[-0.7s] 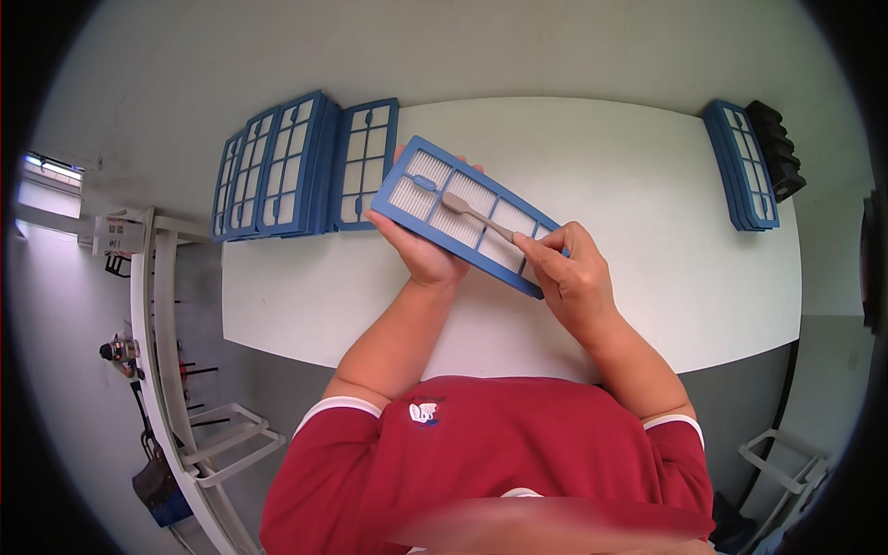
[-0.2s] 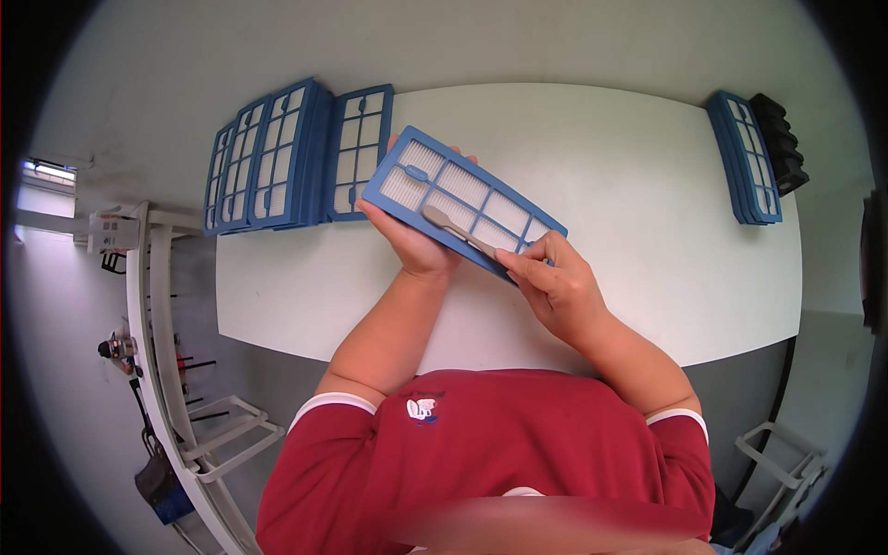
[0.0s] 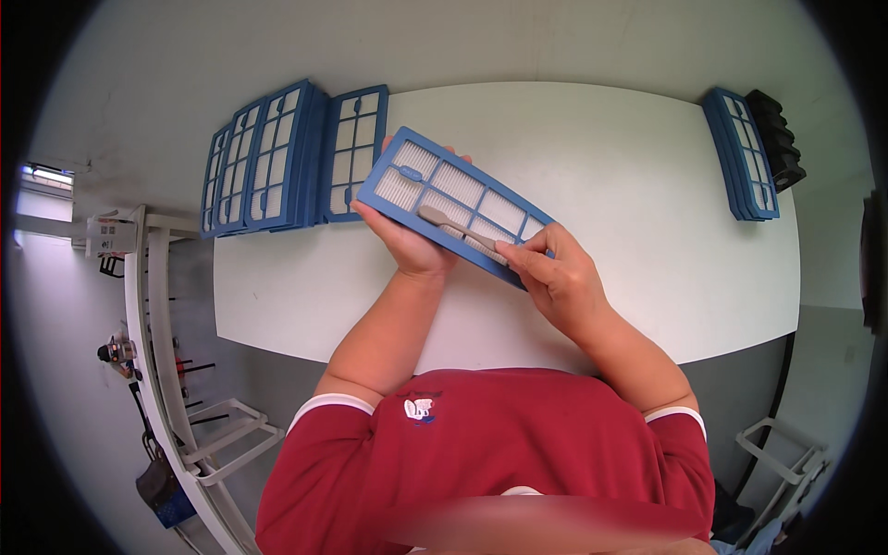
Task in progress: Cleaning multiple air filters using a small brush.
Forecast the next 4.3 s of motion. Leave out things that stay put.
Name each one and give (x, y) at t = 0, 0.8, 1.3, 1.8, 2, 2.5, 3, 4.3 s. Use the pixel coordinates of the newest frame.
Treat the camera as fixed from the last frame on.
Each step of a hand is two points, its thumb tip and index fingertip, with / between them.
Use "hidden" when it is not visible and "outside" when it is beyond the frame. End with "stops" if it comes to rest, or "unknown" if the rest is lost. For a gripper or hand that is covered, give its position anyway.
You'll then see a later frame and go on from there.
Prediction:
blue framed air filter: (459, 205) (445, 200) (428, 196) (419, 193) (414, 192) (401, 189) (397, 186) (383, 190)
small gray toothbrush: (473, 237) (477, 240) (494, 221) (482, 241) (496, 224) (495, 241) (510, 226) (521, 220)
left hand: (345, 205)/(398, 140) (331, 210)/(389, 140) (316, 207)/(373, 137) (306, 209)/(362, 136) (303, 207)/(360, 135) (288, 209)/(344, 136) (284, 211)/(337, 135) (267, 213)/(321, 133)
right hand: (520, 267)/(500, 249) (524, 261)/(507, 246) (534, 246)/(519, 231) (526, 265)/(510, 255) (535, 248)/(522, 239) (535, 258)/(525, 245) (544, 241)/(551, 238) (557, 234)/(563, 235)

